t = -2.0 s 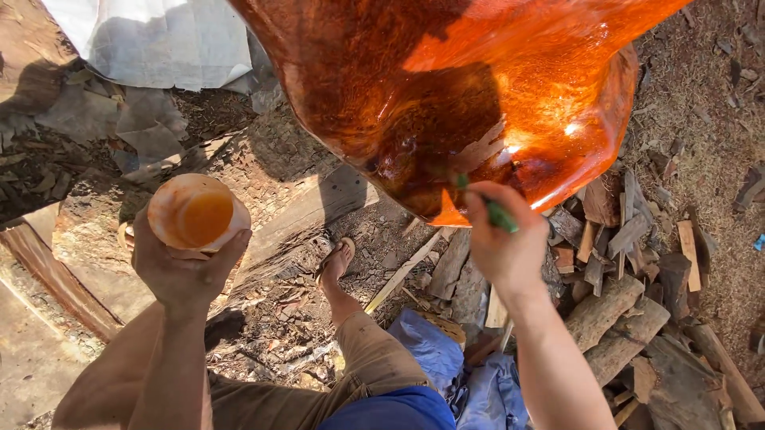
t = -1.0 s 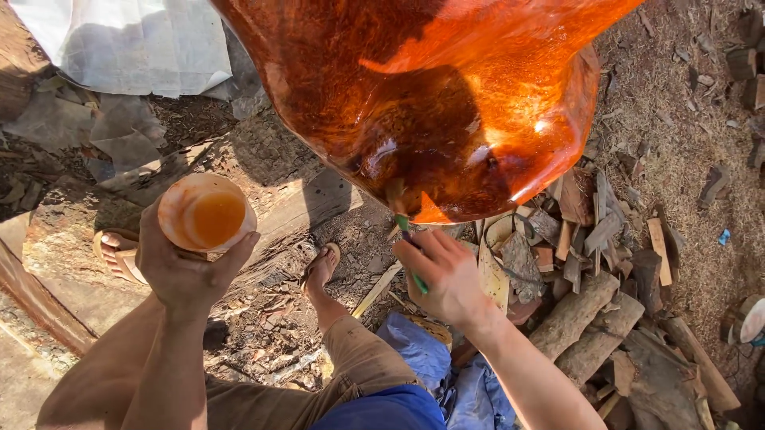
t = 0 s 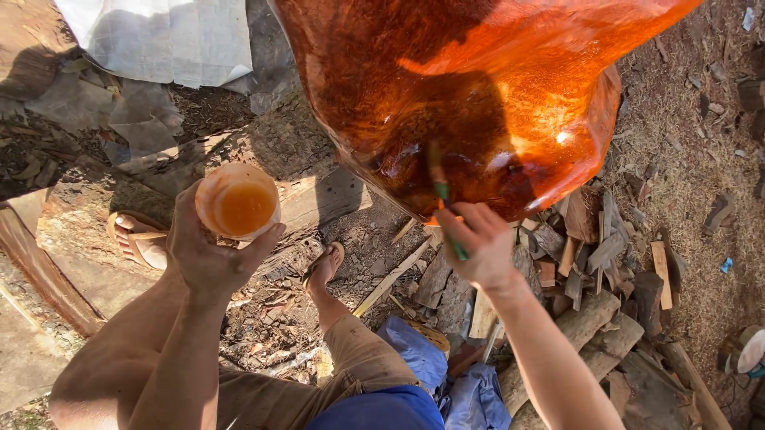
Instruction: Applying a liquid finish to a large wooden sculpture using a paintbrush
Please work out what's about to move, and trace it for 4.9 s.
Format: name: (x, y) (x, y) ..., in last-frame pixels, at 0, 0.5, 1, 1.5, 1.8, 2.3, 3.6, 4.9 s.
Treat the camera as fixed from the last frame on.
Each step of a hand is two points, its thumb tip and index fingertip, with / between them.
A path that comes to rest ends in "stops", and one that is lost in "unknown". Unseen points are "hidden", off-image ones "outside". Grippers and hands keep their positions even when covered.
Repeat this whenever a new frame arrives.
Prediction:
small plastic cup with yellow label: (238, 204) (235, 212) (244, 237) (250, 255) (242, 263) (227, 275) (237, 308) (257, 299)
green and blue handled paintbrush: (443, 196) (396, 219) (440, 187) (411, 177) (545, 119) (425, 137) (401, 207) (470, 170)
left hand: (275, 224)/(217, 185) (274, 232)/(212, 191) (281, 256)/(221, 221) (287, 267)/(229, 240) (277, 274)/(222, 248) (265, 286)/(207, 265) (212, 319)/(257, 308) (272, 321)/(249, 276)
right hand: (449, 222)/(439, 222) (407, 236)/(396, 236) (449, 213)/(436, 211) (421, 209)/(409, 204) (546, 167)/(530, 162) (457, 189)/(439, 194) (416, 237)/(405, 233) (445, 211)/(445, 194)

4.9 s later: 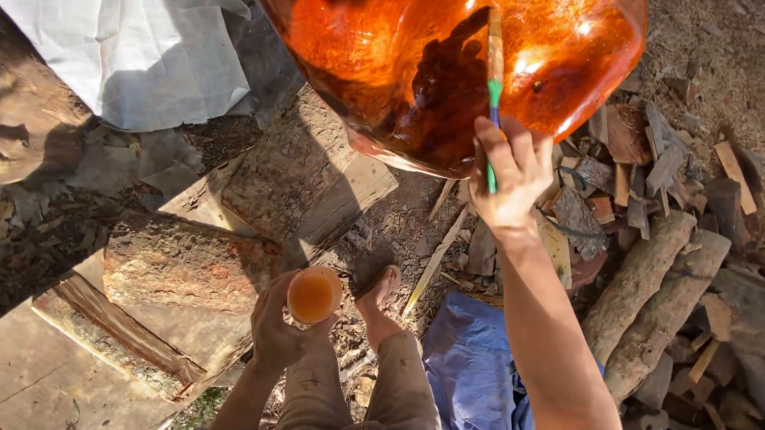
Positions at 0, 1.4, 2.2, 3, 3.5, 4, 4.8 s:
small plastic cup with yellow label: (313, 296) (334, 225) (362, 201) (429, 192) (373, 186) (350, 198) (402, 204)
green and blue handled paintbrush: (495, 96) (497, 217) (531, 198) (474, 214) (486, 221) (489, 212) (419, 231)
left hand: (333, 315)/(299, 275) (348, 238)/(328, 210) (367, 222)/(357, 183) (426, 217)/(417, 182) (382, 208)/(367, 175) (359, 215)/(345, 183) (402, 224)/(394, 192)
right hand: (479, 149)/(475, 132) (493, 245)/(488, 248) (518, 218)/(517, 218) (477, 215)/(476, 209) (491, 225)/(493, 225) (486, 226)/(480, 223) (420, 230)/(416, 226)

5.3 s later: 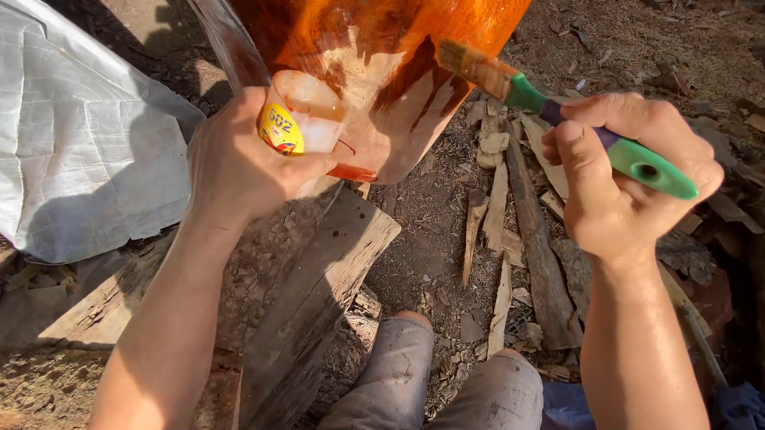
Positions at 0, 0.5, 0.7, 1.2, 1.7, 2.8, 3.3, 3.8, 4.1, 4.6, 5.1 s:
small plastic cup with yellow label: (301, 116) (212, 215) (220, 221) (222, 227) (235, 231) (240, 236) (232, 244) (234, 246) (260, 251) (385, 192) (329, 158)
green and blue handled paintbrush: (544, 105) (507, 112) (346, 131) (357, 134) (367, 76) outside (260, 123) (314, 74) (377, 216) (418, 183) (514, 154)
left hand: (333, 159)/(282, 123) (240, 243)/(190, 202) (246, 249)/(199, 208) (248, 256)/(205, 214) (260, 258)/(218, 212) (264, 263)/(221, 222) (255, 270)/(214, 225) (258, 274)/(218, 228) (277, 278)/(246, 231) (400, 224)/(371, 173) (360, 184)/(310, 155)
right hand: (557, 113)/(558, 112) (516, 148)/(520, 144) (380, 158)/(381, 168) (364, 171)/(368, 184) (377, 134)/(374, 125) outside/(336, 1) (294, 169)/(275, 152) (340, 131)/(332, 131) (391, 244)/(383, 242) (422, 177)/(409, 177) (539, 175)/(532, 181)

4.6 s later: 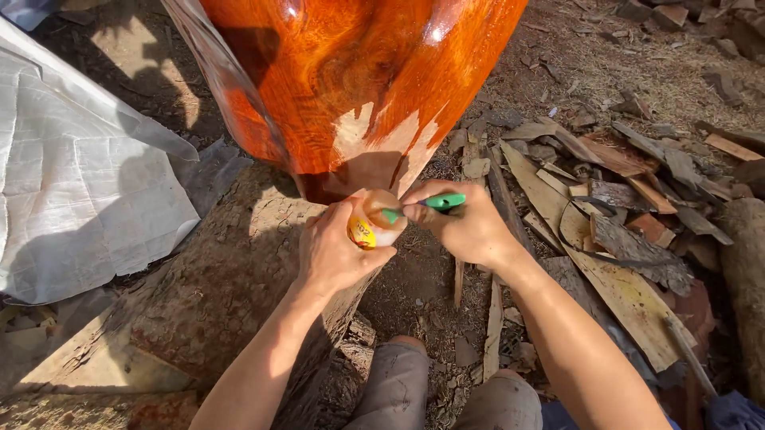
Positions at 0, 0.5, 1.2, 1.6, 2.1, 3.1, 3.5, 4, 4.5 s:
small plastic cup with yellow label: (375, 220) (322, 190) (328, 252) (327, 270) (342, 294) (339, 303) (315, 303) hidden hidden
green and blue handled paintbrush: (406, 210) (492, 182) (443, 224) (495, 175) (428, 220) (417, 220) (368, 233) (323, 285) (408, 253)
left hand: (391, 249)/(362, 203) (352, 213)/(303, 188) (355, 270)/(315, 259) (356, 289)/(311, 271) (366, 306)/(319, 282) (361, 317)/(317, 298) (395, 286)/(363, 262) unknown
right hand: (411, 205)/(399, 205) (515, 200)/(510, 206) (452, 241)/(449, 246) (507, 214)/(495, 211) (444, 241)/(438, 246) (434, 244)/(423, 249) (381, 257)/(371, 253) (323, 272)/(321, 265) (408, 282)/(397, 280)

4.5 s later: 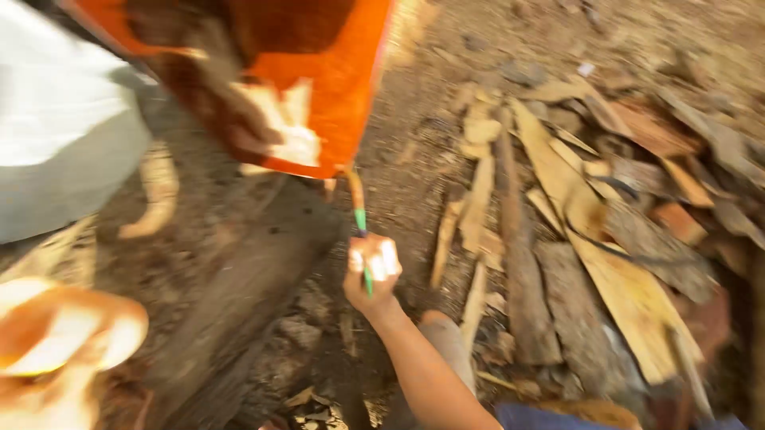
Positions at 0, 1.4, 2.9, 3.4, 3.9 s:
small plastic cup with yellow label: hidden (260, 251) (183, 223) (192, 223) hidden
green and blue handled paintbrush: (361, 223) (379, 245) (346, 226) (364, 215) (345, 204)
right hand: (354, 258)/(346, 254) (402, 268)/(404, 250) (366, 245)/(359, 249) (384, 238)/(372, 238) (362, 225)/(345, 232)

